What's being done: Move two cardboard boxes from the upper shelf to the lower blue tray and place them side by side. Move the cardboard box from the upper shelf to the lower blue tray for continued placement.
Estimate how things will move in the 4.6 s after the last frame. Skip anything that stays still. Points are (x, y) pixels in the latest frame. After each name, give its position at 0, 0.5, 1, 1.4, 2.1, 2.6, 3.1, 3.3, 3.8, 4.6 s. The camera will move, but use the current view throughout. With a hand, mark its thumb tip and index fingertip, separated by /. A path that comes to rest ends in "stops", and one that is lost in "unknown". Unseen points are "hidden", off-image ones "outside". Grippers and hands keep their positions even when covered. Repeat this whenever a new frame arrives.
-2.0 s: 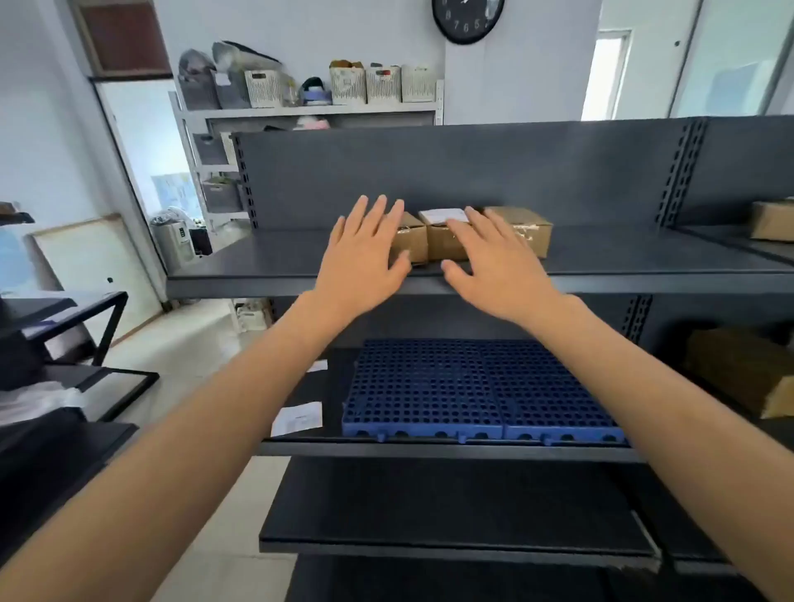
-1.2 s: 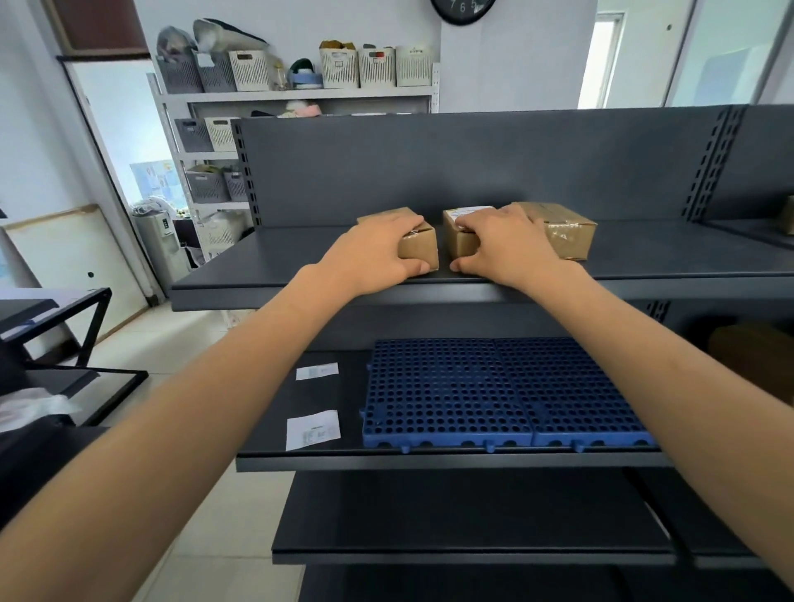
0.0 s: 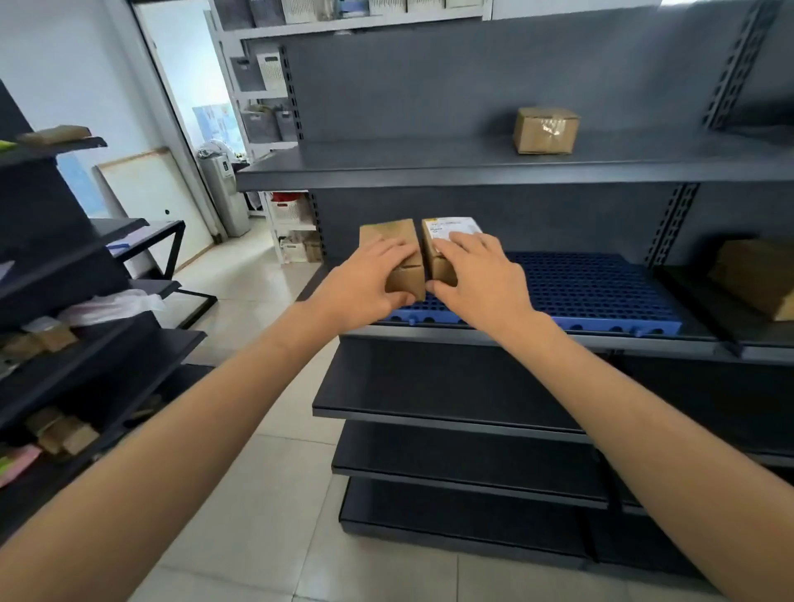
small plain cardboard box: (392, 254) (398, 256) (415, 257) (417, 257) (409, 251) stops
small cardboard box with white label: (450, 245) (436, 250) (435, 259) (438, 258) (444, 249) stops
taped cardboard box: (546, 130) (546, 130) (546, 130) (546, 130) (546, 130) (545, 123) (482, 114) (369, 115) (281, 281) (487, 258)
left hand: (412, 296)/(412, 240) (410, 285)/(410, 254) (415, 272)/(421, 243) (414, 275)/(423, 243) (474, 244)/(485, 209) (544, 132)/(551, 77) (494, 135)/(504, 113) (384, 140)/(391, 112) (300, 308)/(288, 278) (483, 258)/(479, 237)
right hand: (431, 280)/(441, 242) (422, 280)/(430, 254) (437, 274)/(433, 246) (441, 275)/(434, 247) (482, 248)/(482, 226) (560, 132)/(571, 84) (497, 141)/(490, 103) (389, 145)/(374, 106) (304, 308)/(289, 273) (493, 272)/(493, 251)

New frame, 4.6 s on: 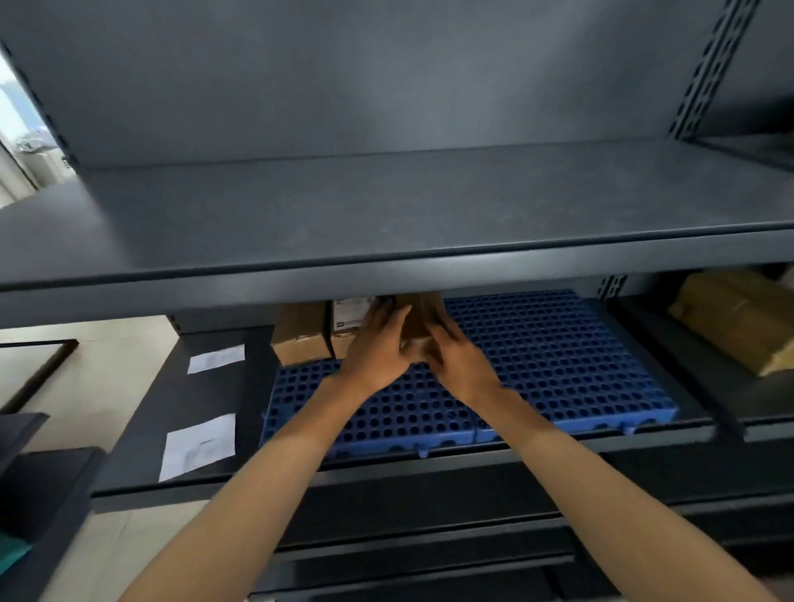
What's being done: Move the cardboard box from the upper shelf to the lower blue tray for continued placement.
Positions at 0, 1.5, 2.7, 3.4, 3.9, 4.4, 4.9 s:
taped cardboard box: (418, 325) (409, 311) hidden (415, 318) stops
small flat cardboard box: outside outside outside outside outside outside (303, 418)
left hand: (414, 340)/(404, 305) (384, 330)/(362, 297) outside outside outside outside (325, 504)/(315, 415)
right hand: (430, 353)/(425, 320) (402, 346)/(408, 304) outside outside outside outside (363, 471)/(326, 411)

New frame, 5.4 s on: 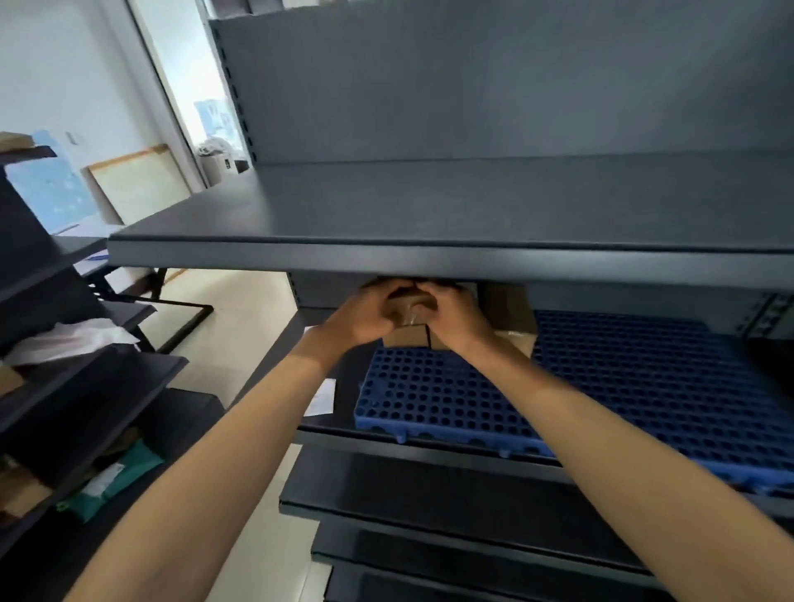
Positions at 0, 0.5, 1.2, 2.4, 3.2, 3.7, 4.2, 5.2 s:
long narrow cardboard box: outside outside outside outside outside outside hidden (490, 317)
left hand: (401, 319)/(410, 288) (394, 314)/(404, 295) (606, 349)/(636, 314) outside outside outside unknown
right hand: (413, 310)/(411, 289) (413, 305)/(414, 297) (635, 352)/(634, 311) outside outside outside unknown

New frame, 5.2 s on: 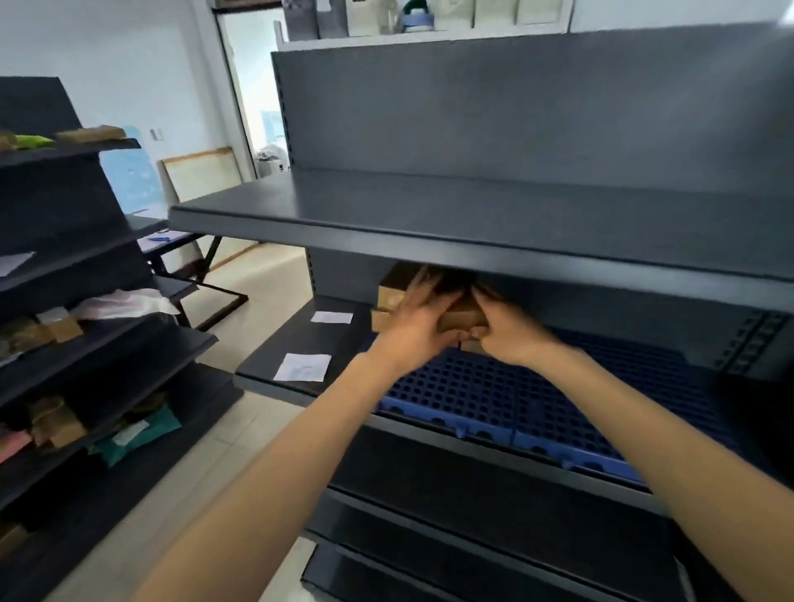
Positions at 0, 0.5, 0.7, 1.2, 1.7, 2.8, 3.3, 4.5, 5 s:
small flat cardboard box: (396, 288) (407, 298) (413, 299) (407, 299) (398, 293) stops
small taped cardboard box: outside outside outside outside outside outside outside (524, 493) (524, 317)
left hand: (464, 333)/(457, 285) (411, 317)/(403, 271) (409, 313)/(409, 270) (400, 313)/(407, 271) (529, 346)/(535, 278) unknown
right hand: (469, 326)/(468, 277) (447, 314)/(455, 278) (442, 305)/(449, 276) (437, 311)/(445, 281) (550, 343)/(574, 292) unknown

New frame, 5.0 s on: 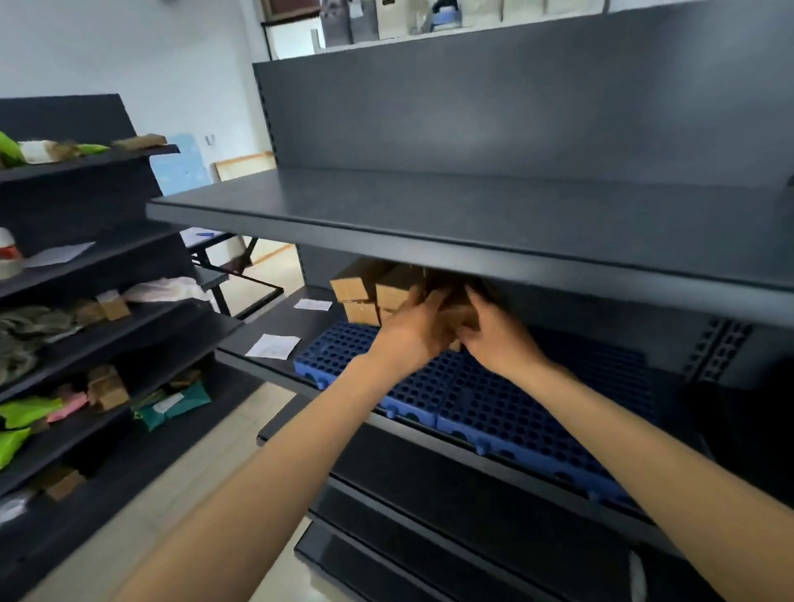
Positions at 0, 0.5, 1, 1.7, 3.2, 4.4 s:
small flat cardboard box: (356, 282) (338, 281) (369, 287) (374, 291) (375, 292) (358, 284)
left hand: (451, 334)/(447, 284) (387, 303)/(386, 260) (376, 305)/(384, 263) (374, 318)/(385, 274) (387, 314)/(388, 279) (405, 322)/(413, 273)
right hand: (455, 325)/(464, 278) (443, 316)/(456, 279) (418, 324)/(428, 273) (414, 327)/(428, 274) (416, 327)/(433, 281) (425, 350)/(445, 301)

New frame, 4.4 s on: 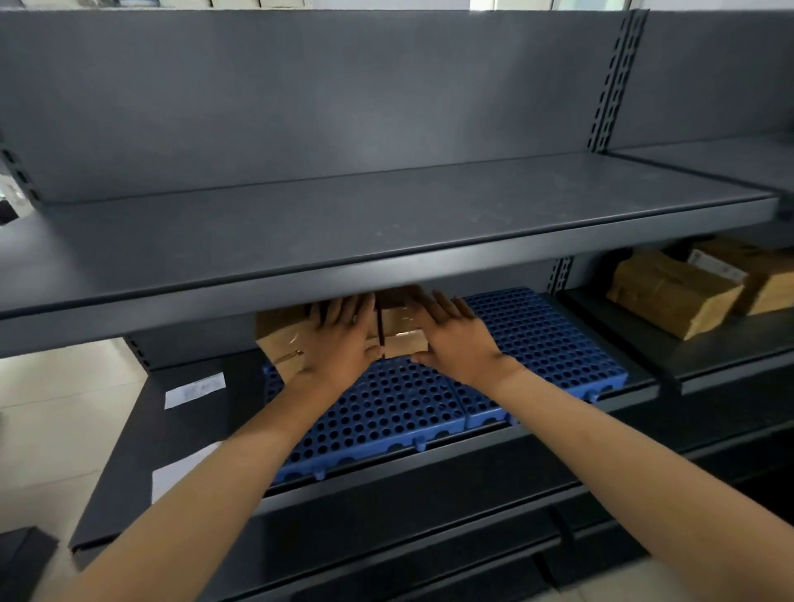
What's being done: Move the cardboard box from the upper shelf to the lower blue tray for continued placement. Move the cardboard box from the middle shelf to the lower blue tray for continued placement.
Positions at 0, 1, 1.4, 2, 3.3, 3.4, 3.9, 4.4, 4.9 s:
larger long cardboard box: (672, 293) (672, 293) (672, 293) (662, 281) (537, 353) (522, 352) (472, 320) (463, 319) (463, 313)
larger cardboard box with side label: (747, 273) (747, 273) (747, 273) (748, 273) (623, 288) (608, 291) (546, 297) (528, 306) (528, 304)
left hand: (380, 346)/(367, 290) (786, 359)/(776, 300) (769, 307)/(748, 261) (736, 281)/(692, 265) (633, 343)/(565, 313) (612, 346)/(549, 314) (531, 317)/(489, 286) (502, 333)/(494, 287) (494, 329)/(494, 285)
right hand: (418, 362)/(416, 305) outside (787, 319)/outside (755, 278)/(743, 247) (629, 317)/(610, 273) (613, 321)/(595, 277) (536, 309)/(528, 277) (522, 320)/(515, 281) (525, 320)/(513, 277)

